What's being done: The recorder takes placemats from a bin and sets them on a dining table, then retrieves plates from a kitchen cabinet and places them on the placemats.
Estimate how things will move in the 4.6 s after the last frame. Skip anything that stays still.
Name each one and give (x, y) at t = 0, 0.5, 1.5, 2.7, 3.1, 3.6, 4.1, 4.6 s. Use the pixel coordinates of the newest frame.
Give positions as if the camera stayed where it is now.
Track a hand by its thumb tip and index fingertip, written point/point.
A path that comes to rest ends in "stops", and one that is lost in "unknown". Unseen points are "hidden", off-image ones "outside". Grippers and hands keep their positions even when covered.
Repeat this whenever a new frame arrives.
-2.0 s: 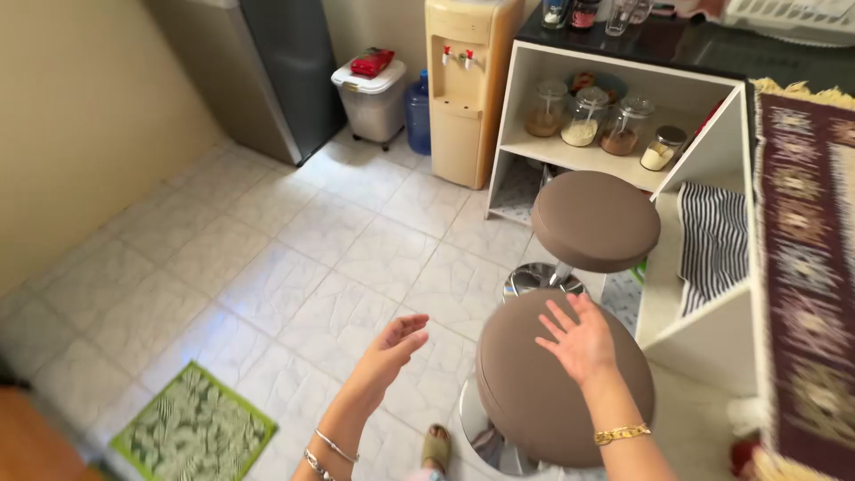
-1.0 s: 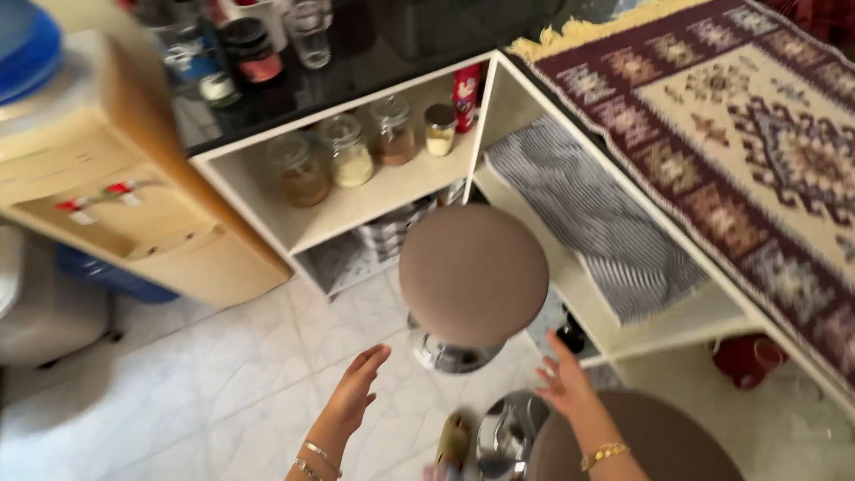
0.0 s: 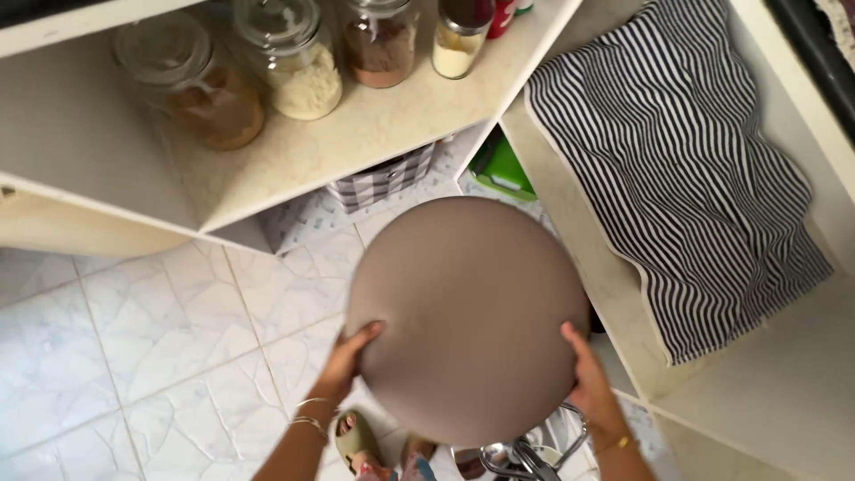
brown round bar stool: (466, 321) (224, 449) outside outside hidden hidden hidden hidden
gray checkered fabric bin: (383, 179) (383, 179) (383, 179) hidden hidden (390, 190) (399, 186) (397, 203)
left hand: (376, 327)/(377, 314) outside outside (420, 357)/(418, 337) (405, 256)/(392, 216) (383, 181)/(378, 166) (397, 226)/(386, 222) (410, 186)/(400, 154)
right hand: (567, 326)/(547, 328) (354, 404)/(357, 388) outside/(62, 451) (425, 279)/(417, 264) (452, 243)/(445, 217) (406, 180)/(407, 162) (421, 220)/(428, 214) (430, 124)/(432, 110)

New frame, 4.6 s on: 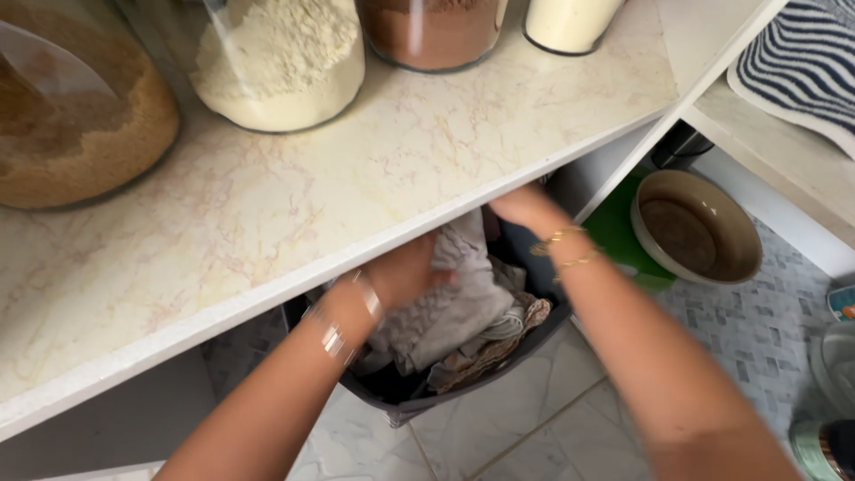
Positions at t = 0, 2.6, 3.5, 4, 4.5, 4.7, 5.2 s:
gray checkered fabric bin: (434, 321) (417, 266) hidden hidden hidden hidden hidden
left hand: (458, 281)/(432, 224) (441, 287)/(445, 284) (525, 390)/(541, 392) unknown

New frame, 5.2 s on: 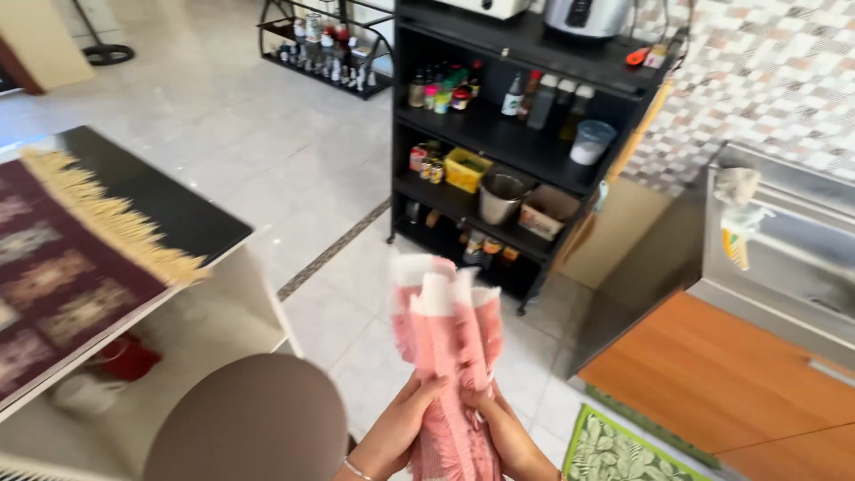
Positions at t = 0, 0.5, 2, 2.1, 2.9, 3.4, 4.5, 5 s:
stack of pink placemats: (448, 367) (409, 281) (99, 478) stops
left hand: (441, 375)/(454, 358) (417, 274)/(431, 260) outside outside outside outside outside outside
right hand: (467, 391)/(465, 361) (442, 283)/(424, 285) outside outside outside outside outside outside

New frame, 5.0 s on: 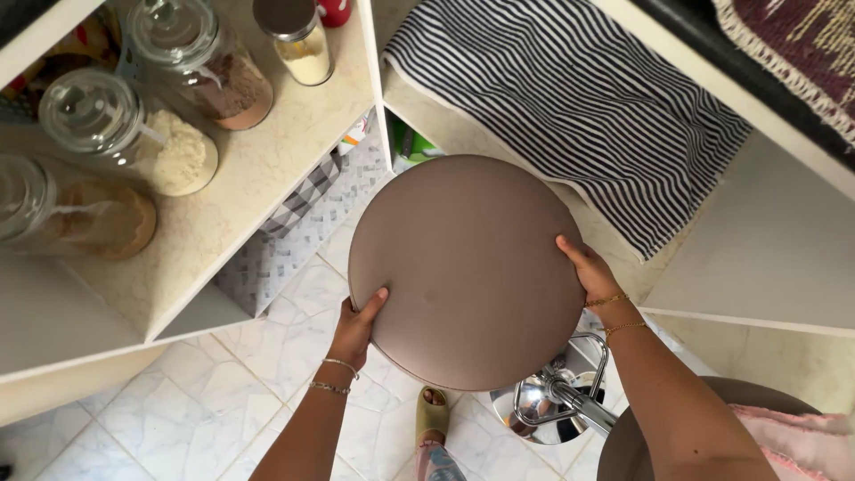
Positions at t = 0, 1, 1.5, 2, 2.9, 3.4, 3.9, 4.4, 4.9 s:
brown round bar stool: (466, 271) (478, 284) (478, 284) hidden hidden hidden hidden hidden hidden
stack of pink placemats: (791, 444) outside outside outside outside outside outside outside outside
left hand: (384, 290)/(376, 290) outside/(604, 464) outside outside outside outside outside outside outside
right hand: (562, 235)/(556, 244) outside outside outside outside outside outside outside outside

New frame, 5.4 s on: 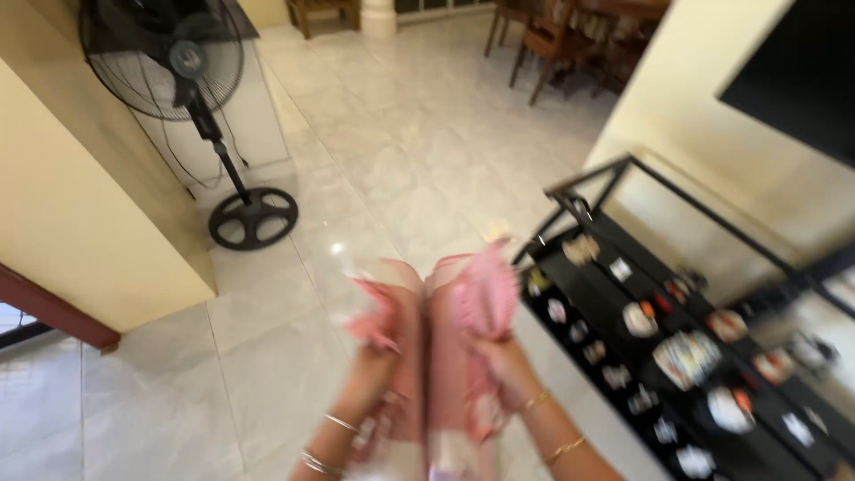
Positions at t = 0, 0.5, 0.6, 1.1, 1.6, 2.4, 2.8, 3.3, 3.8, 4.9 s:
stack of pink placemats: (430, 361) (413, 172) (424, 161) (453, 84) (485, 28) (553, 1) outside outside outside (635, 1)
pink fringed placemat: hidden hidden hidden hidden hidden hidden hidden (637, 40) (679, 16) outside
left hand: (394, 354)/(394, 348) (403, 177)/(398, 191) (402, 157)/(399, 164) (434, 46)/(433, 54) (491, 47)/(489, 53) (556, 15)/(558, 20) (580, 6)/(580, 13) outside outside outside
right hand: (465, 334)/(465, 323) (443, 160)/(431, 169) (465, 156)/(454, 164) (490, 132)/(497, 138) (492, 18)/(492, 32) (559, 0)/(554, 10) (587, 4)/(581, 8) (654, 23)/(653, 23) outside outside

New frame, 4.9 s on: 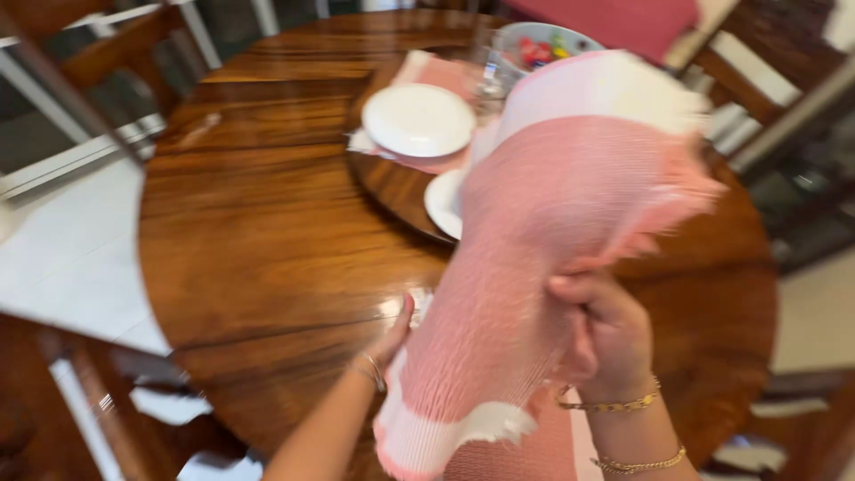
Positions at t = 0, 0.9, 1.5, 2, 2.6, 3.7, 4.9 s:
pink fringed placemat: (534, 254) (319, 341) (304, 331) (303, 322) (315, 296) stops
pink fringed placemat: hidden (505, 369) (505, 369) (505, 369) (535, 404) (671, 347) (698, 305)
left hand: (411, 297)/(451, 328) (286, 319)/(266, 292) (306, 319)/(246, 294) (323, 292)/(295, 276) (510, 357)/(500, 354) (575, 387)/(587, 361) (614, 407)/(626, 362)
right hand: (570, 280)/(560, 267) (390, 385)/(392, 396) (405, 340)/(425, 317) (520, 353)/(538, 330) (572, 404)/(599, 394) (738, 334)/(759, 342) (648, 275)/(657, 265)

